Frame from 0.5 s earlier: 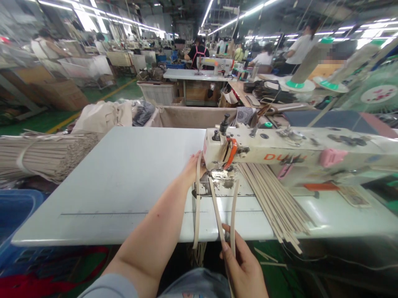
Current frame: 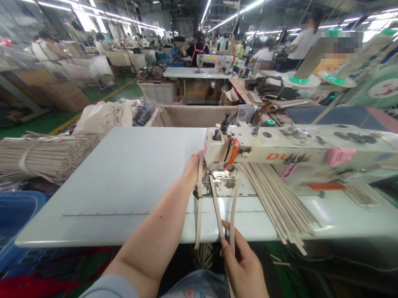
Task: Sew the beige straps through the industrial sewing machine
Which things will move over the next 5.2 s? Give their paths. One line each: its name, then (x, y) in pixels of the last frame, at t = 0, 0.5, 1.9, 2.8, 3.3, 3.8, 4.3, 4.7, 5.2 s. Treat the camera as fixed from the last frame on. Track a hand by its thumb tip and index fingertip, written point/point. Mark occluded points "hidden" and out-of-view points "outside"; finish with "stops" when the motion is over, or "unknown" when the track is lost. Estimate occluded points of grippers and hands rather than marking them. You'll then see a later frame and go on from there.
small bunch of beige straps: (226, 222) (225, 222) (215, 199) hidden hidden hidden hidden hidden hidden
thick bunch of beige straps: hidden hidden (262, 191) (246, 201) (252, 217) (248, 229) (243, 229) (240, 227) (238, 226)
right hand: (222, 235)/(221, 222) (220, 232)/(220, 220) (265, 207)/(276, 198) (258, 234)/(256, 215) (248, 232)/(249, 246) (240, 246)/(235, 243) (227, 246)/(228, 260) (222, 233)/(226, 233) (221, 229)/(225, 232)

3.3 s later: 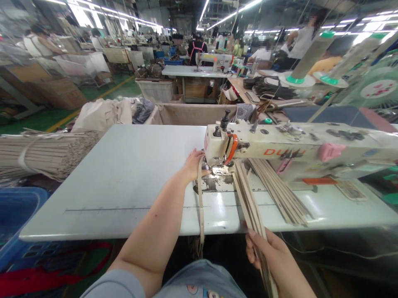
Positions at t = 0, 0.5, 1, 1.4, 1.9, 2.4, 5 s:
thick bunch of beige straps: (250, 210) (245, 221) (241, 221) (239, 219) (237, 218) (238, 217) (245, 223)
right hand: (246, 224)/(246, 237) (238, 236)/(233, 234) (227, 237)/(227, 250) (222, 225)/(225, 226) (221, 221)/(224, 225) (222, 221)/(225, 225) (233, 240)/(231, 259)

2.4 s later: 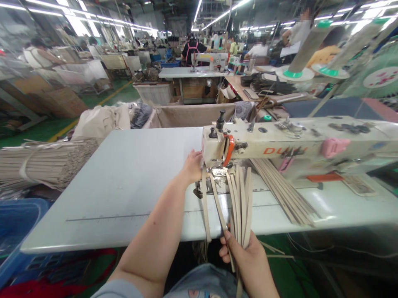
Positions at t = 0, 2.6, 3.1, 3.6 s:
thick bunch of beige straps: (240, 220) (249, 226) (239, 225) (238, 223)
left hand: (207, 174)/(208, 158) (202, 162)/(206, 160) unknown
right hand: (223, 225)/(228, 228) (237, 245)/(236, 264) (226, 241)/(228, 258) (222, 234)/(226, 253)

